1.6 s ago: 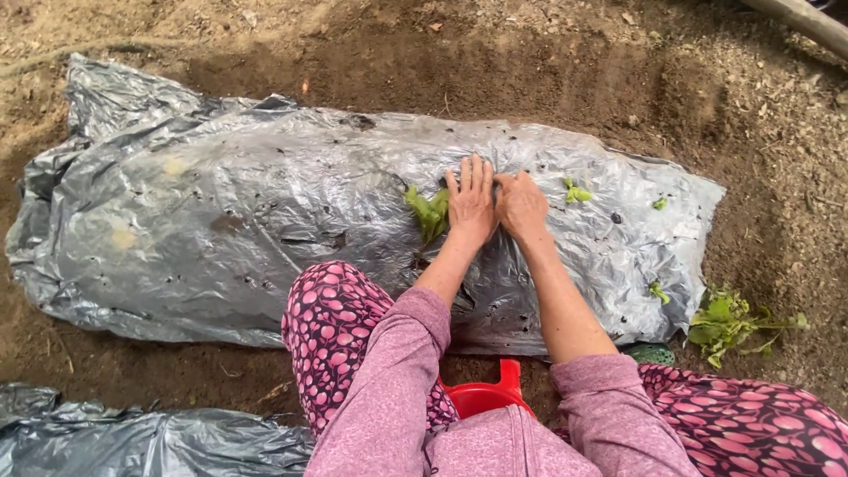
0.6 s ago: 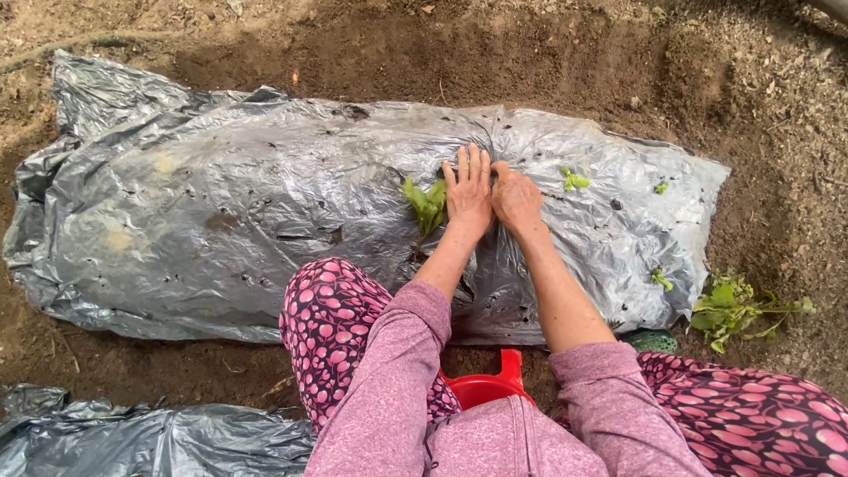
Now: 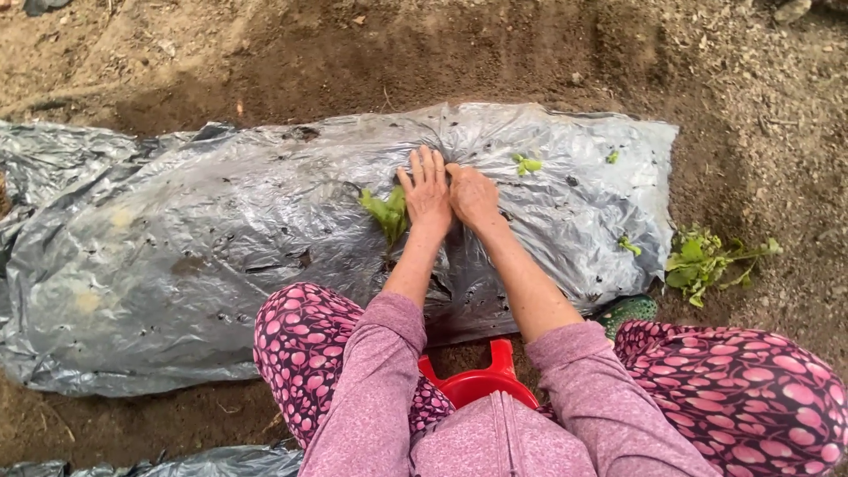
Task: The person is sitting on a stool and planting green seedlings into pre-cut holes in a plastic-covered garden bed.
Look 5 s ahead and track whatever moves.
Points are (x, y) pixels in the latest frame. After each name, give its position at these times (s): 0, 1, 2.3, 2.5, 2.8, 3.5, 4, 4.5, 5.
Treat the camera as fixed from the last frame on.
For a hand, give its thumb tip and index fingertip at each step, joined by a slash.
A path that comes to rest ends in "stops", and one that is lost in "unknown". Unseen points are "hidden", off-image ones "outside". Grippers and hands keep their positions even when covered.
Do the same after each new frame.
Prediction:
left hand: (440, 178)/(436, 152) (446, 182)/(437, 153) (442, 181)/(436, 152) (442, 181)/(435, 152) (447, 186)/(435, 153) (460, 197)/(435, 153) (445, 184)/(434, 152) (458, 194)/(432, 153) (459, 193)/(433, 154)
right hand: (455, 175)/(443, 169) (457, 180)/(447, 175) (452, 178)/(445, 181) (449, 183)/(449, 182) (452, 187)/(450, 181) (447, 183)/(451, 182) (460, 187)/(457, 183) (464, 184)/(443, 167) (471, 176)/(454, 161)

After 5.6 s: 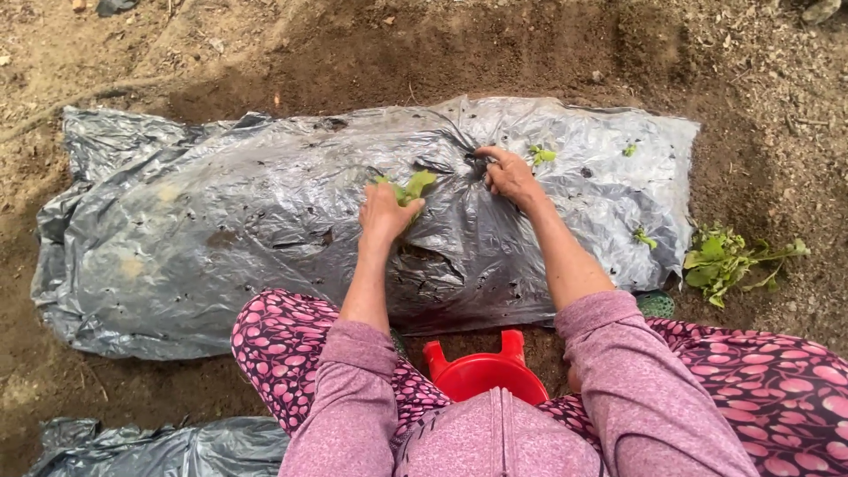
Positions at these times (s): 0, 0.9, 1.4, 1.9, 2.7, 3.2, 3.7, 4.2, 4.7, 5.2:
large green leafy seedling: (407, 192) (403, 177) (439, 126) (463, 129) (480, 154) (474, 151) (476, 156) (476, 158) (472, 154) (465, 152)
left hand: (427, 206)/(398, 198) (424, 192)/(411, 198) (458, 140)/(453, 140) (472, 135)/(462, 131) (471, 166)/(465, 153) (463, 173)/(462, 162) (467, 168)/(464, 167) (468, 169)/(464, 169) (467, 166)/(465, 165) (455, 168)/(448, 161)
right hand: (492, 167)/(475, 152) (493, 170)/(478, 153) (494, 168)/(479, 152) (495, 167)/(478, 153) (491, 167)/(482, 164) (492, 167)/(484, 151) (485, 162)/(484, 166) (492, 146)/(484, 146) (488, 144)/(482, 145) (471, 151)/(480, 136)

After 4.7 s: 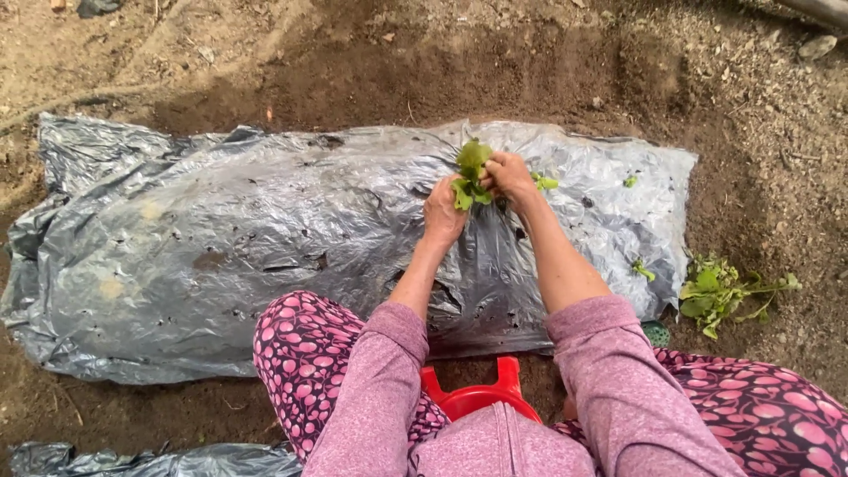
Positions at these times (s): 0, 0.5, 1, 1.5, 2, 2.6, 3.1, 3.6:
left hand: (468, 187)/(465, 186) (454, 188)/(447, 181) (457, 200)/(460, 188) (460, 194)/(460, 187) (464, 194)/(445, 161) (467, 201)/(456, 173) (460, 197)/(452, 170) (450, 190)/(454, 158)
right hand: (488, 163)/(482, 163) (474, 175)/(482, 158) (487, 196)/(484, 166) (474, 173)/(483, 164) (480, 175)/(488, 163) stops

